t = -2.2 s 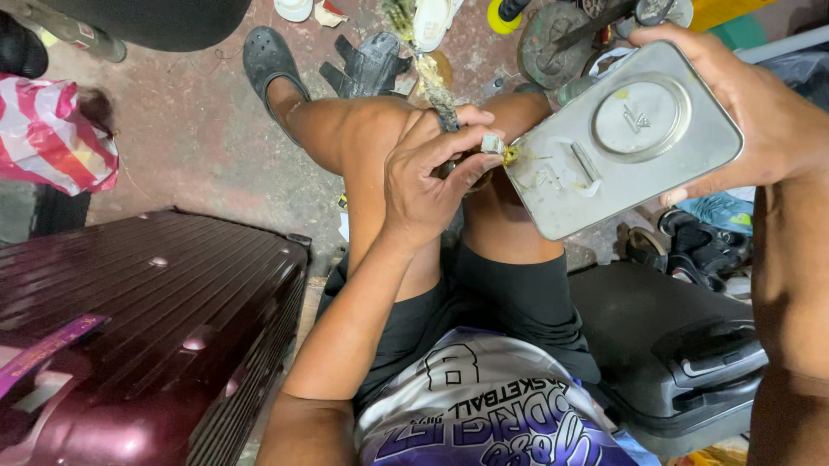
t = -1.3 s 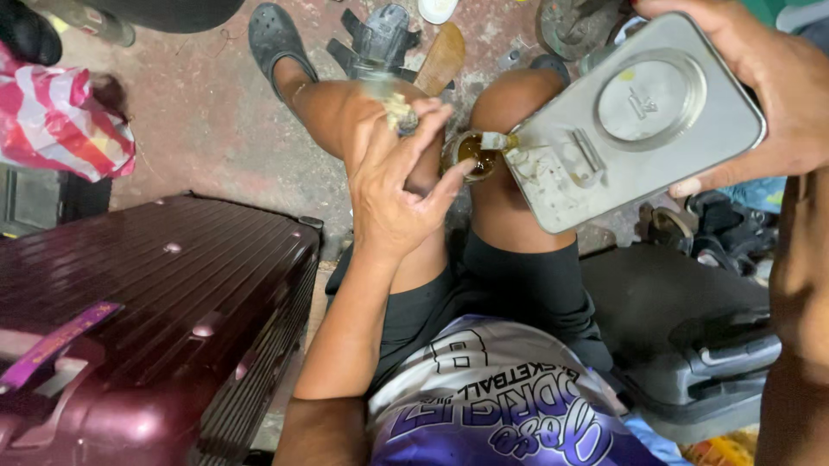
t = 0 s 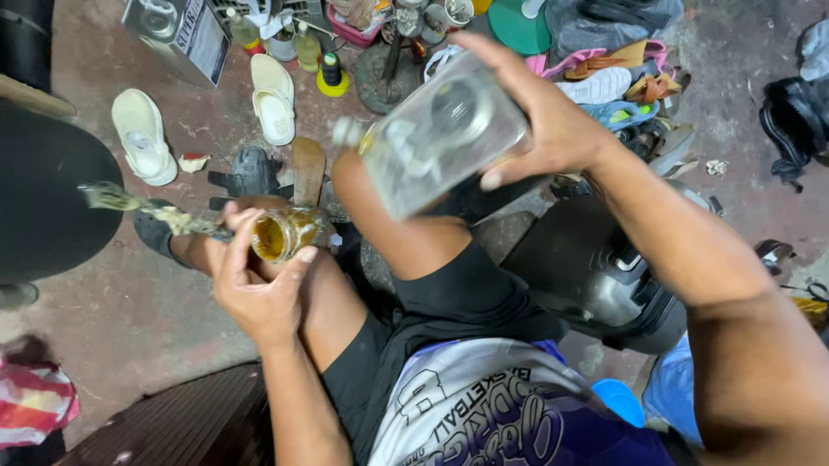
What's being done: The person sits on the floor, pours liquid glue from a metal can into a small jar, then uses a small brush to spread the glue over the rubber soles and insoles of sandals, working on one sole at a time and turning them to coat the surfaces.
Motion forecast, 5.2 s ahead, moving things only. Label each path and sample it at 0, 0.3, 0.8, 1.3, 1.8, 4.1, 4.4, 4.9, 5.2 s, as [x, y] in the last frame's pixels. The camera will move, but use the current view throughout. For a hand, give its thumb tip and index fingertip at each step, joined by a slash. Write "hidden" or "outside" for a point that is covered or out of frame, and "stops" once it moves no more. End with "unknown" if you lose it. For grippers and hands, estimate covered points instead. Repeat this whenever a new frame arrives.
rectangular metal glue can: [443, 133] [501, 118] [504, 153] [528, 165] [512, 189] stops
small glass glue jar: [288, 234] [260, 222] [211, 250] [175, 261] [178, 271] hidden [361, 56] [376, 76] [375, 87]
glue-crusted brush with blue handle: [166, 216] [127, 193] [20, 247] outside outside hidden [376, 10] [409, 41] [406, 53]
crumpled white strip: hidden hidden [304, 227] [304, 227] [304, 227] [304, 227] [308, 224] [412, 215] [387, 232]
left hand: [312, 243]/[260, 213] [292, 220]/[226, 192] [232, 242]/[150, 226] [194, 249]/[93, 234] [207, 269]/[102, 253] [248, 180]/[237, 189] [291, 197]/[286, 196] [386, 207]/[360, 167] [332, 208]/[317, 220]
right hand: [487, 186]/[465, 39] [499, 122]/[525, 37] [467, 154]/[501, 103] [459, 175]/[494, 153] [447, 205]/[465, 193] unknown

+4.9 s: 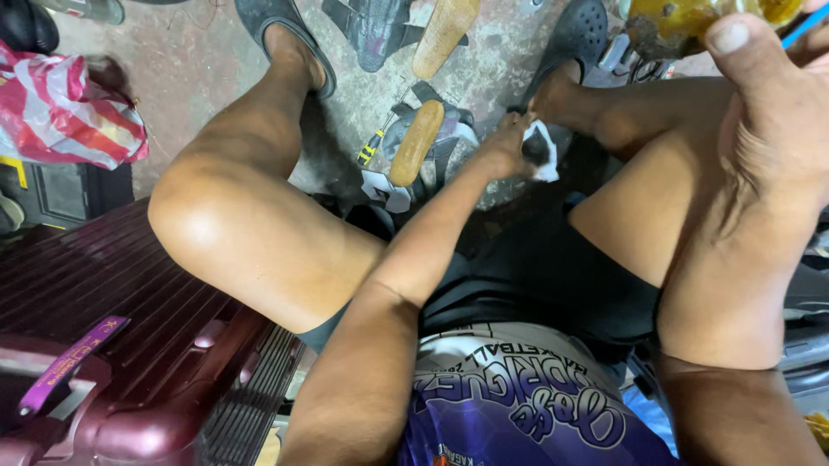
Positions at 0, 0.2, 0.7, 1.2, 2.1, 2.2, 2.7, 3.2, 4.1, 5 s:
small glass glue jar: [680, 19] [667, 40] outside [694, 26] [626, 130] [619, 151] [520, 205] [442, 184] [434, 185] [434, 185]
glue-crusted brush with blue handle: [806, 26] [783, 44] [815, 1] outside [763, 190] [743, 219] [562, 216] [424, 171] [508, 81] [489, 192]
cork sandal sole with black insole: [416, 142] [416, 142] [419, 130] [456, 104] [263, 112] [225, 131] [258, 181] [278, 153] [388, 161] [310, 124]
crumpled white strip: [543, 151] [500, 146] [500, 146] [500, 146] [500, 146] [500, 146] [500, 146] [500, 146] [500, 146] hidden
left hand: [544, 163]/[545, 99] [482, 126]/[456, 126] [434, 147]/[400, 116] [499, 119]/[477, 106] [250, 235]/[261, 174] [232, 278]/[237, 221] [249, 322]/[171, 254] [244, 244]/[210, 210] [326, 324]/[259, 306] [241, 281]/[256, 265]
right hand: [725, 43]/[757, 15] [709, 59]/[736, 35] [691, 44]/[781, 10] [727, 59]/[782, 8] [686, 201]/[721, 134] [661, 232]/[722, 169] [499, 262]/[559, 217] [410, 229]/[441, 173] [463, 116]/[483, 128] [524, 219]/[529, 196]

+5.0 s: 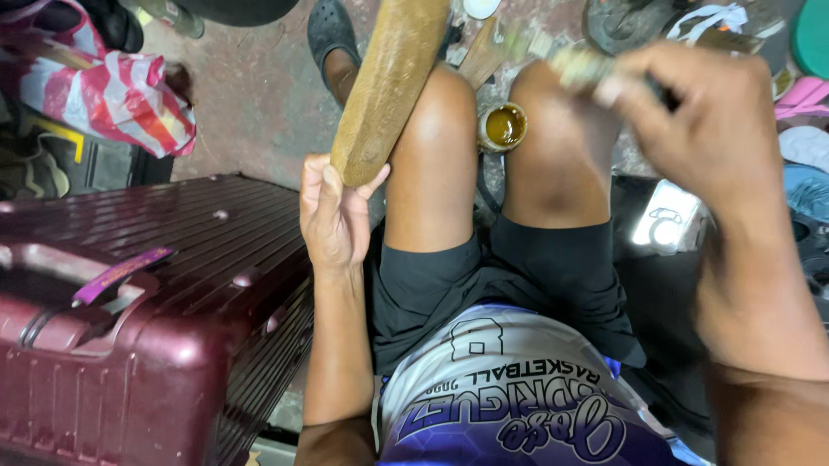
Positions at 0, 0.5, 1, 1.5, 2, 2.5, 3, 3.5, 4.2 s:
glue-crusted brush with blue handle: [586, 70] [521, 127] [574, 148] [666, 180] [627, 141] [594, 100] [532, 169] [593, 106] [578, 112]
cork sandal sole with black insole: [391, 78] [402, 90] [399, 84] [440, 45] [471, 37] [470, 43] [456, 40] [458, 50] [454, 51]
left hand: [328, 170]/[340, 164] [367, 186]/[367, 179] [348, 178]/[348, 172] [382, 171]/[381, 167] [398, 187]/[393, 184] [398, 191]/[394, 187] [391, 183]/[388, 179] [392, 194]/[387, 191] [388, 192]/[383, 190]
right hand: [616, 89]/[618, 76] [523, 137]/[549, 130] [598, 152]/[587, 137] [722, 217]/[685, 189] [633, 169]/[658, 128] [598, 130]/[626, 88] [559, 188]/[553, 154] [608, 136]/[631, 107] [596, 134]/[612, 101]

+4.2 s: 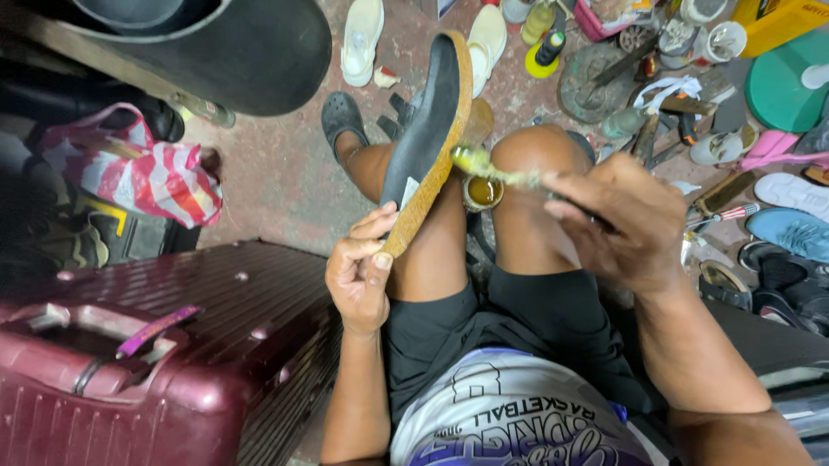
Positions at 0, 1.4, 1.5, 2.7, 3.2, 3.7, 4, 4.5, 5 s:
glue-crusted brush with blue handle: [528, 181] [473, 204] [461, 223] [462, 229] [469, 194] [466, 205] [460, 218] [478, 217] [503, 201]
cork sandal sole with black insole: [431, 140] [429, 129] [428, 130] [409, 150] [420, 149] [421, 150] [415, 153] [403, 153] [391, 151]
left hand: [385, 252]/[381, 251] [384, 240]/[383, 236] [384, 237]/[384, 234] [384, 234]/[386, 231] [392, 238]/[393, 235] [392, 235]/[392, 232] [388, 232]/[389, 227] [375, 228]/[377, 223] [337, 229]/[348, 227]
right hand: [547, 197]/[552, 173] [499, 221]/[492, 198] [497, 239]/[486, 217] [497, 258]/[482, 233] [492, 223]/[490, 200] [489, 228]/[481, 206] [487, 238]/[472, 214] [494, 237]/[487, 215] [521, 228]/[518, 204]

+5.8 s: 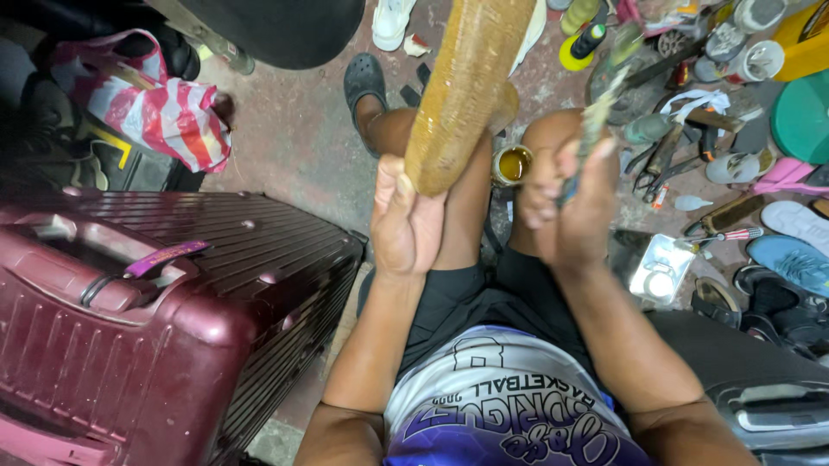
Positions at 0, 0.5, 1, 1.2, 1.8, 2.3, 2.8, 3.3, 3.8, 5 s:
glue-crusted brush with blue handle: [593, 123] [539, 139] [603, 121] [607, 141] [670, 151] [720, 111] [549, 173] [577, 163] [637, 212] [612, 165]
cork sandal sole with black insole: [469, 78] [477, 68] [449, 76] [440, 104] [501, 167] [465, 141] [403, 120] [407, 119] [441, 111] [468, 136]
left hand: [403, 179]/[406, 173] [418, 180]/[436, 178] [377, 158]/[430, 114] [344, 141]/[326, 55] [422, 202]/[401, 164] [381, 190]/[370, 181] [352, 192]/[332, 192] [359, 190]/[332, 192] [386, 191]/[373, 190] [404, 210]/[387, 210]
right hand: [616, 149]/[569, 176] [486, 194]/[509, 199] [506, 193]/[556, 187] [535, 203]/[576, 194] [613, 174]/[608, 140] [629, 170]/[668, 114] [559, 184]/[579, 181] [603, 157]/[603, 156] [672, 230]/[653, 200] [624, 186]/[649, 167]

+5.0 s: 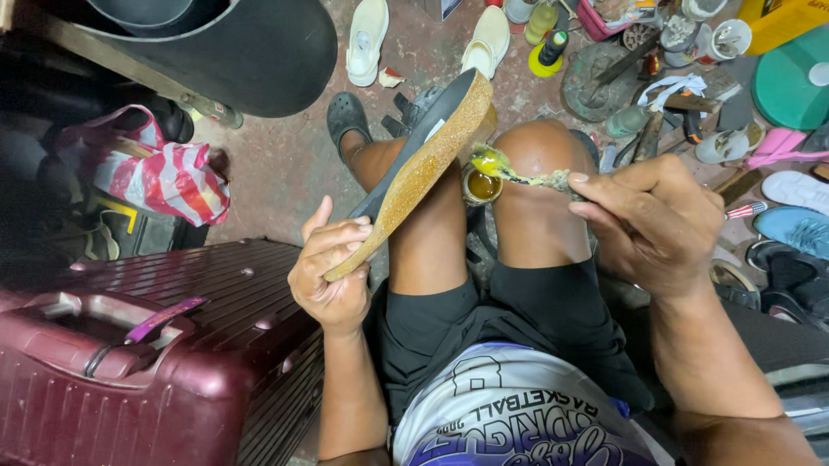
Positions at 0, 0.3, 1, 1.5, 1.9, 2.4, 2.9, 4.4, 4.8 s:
glue-crusted brush with blue handle: [551, 181] [549, 180] [529, 188] [500, 197] [521, 192] [509, 187] [485, 186] [459, 197] [449, 216]
cork sandal sole with black insole: [417, 171] [421, 179] [419, 185] [423, 189] [414, 174] [416, 173] [412, 159] [394, 166] [387, 156]
left hand: [368, 248]/[351, 251] [371, 258]/[354, 260] [373, 273]/[353, 272] [377, 272]/[358, 270] [366, 256]/[349, 256] [369, 257]/[351, 257] [369, 242]/[353, 243] [364, 250]/[349, 254] [355, 243]/[340, 246]
right hand: [567, 199]/[582, 180] [570, 200]/[580, 181] [551, 203]/[555, 183] [523, 213]/[520, 192] [541, 203]/[549, 176] [524, 204]/[527, 181] [504, 207]/[510, 181] [473, 221]/[479, 199] [467, 240]/[467, 216]

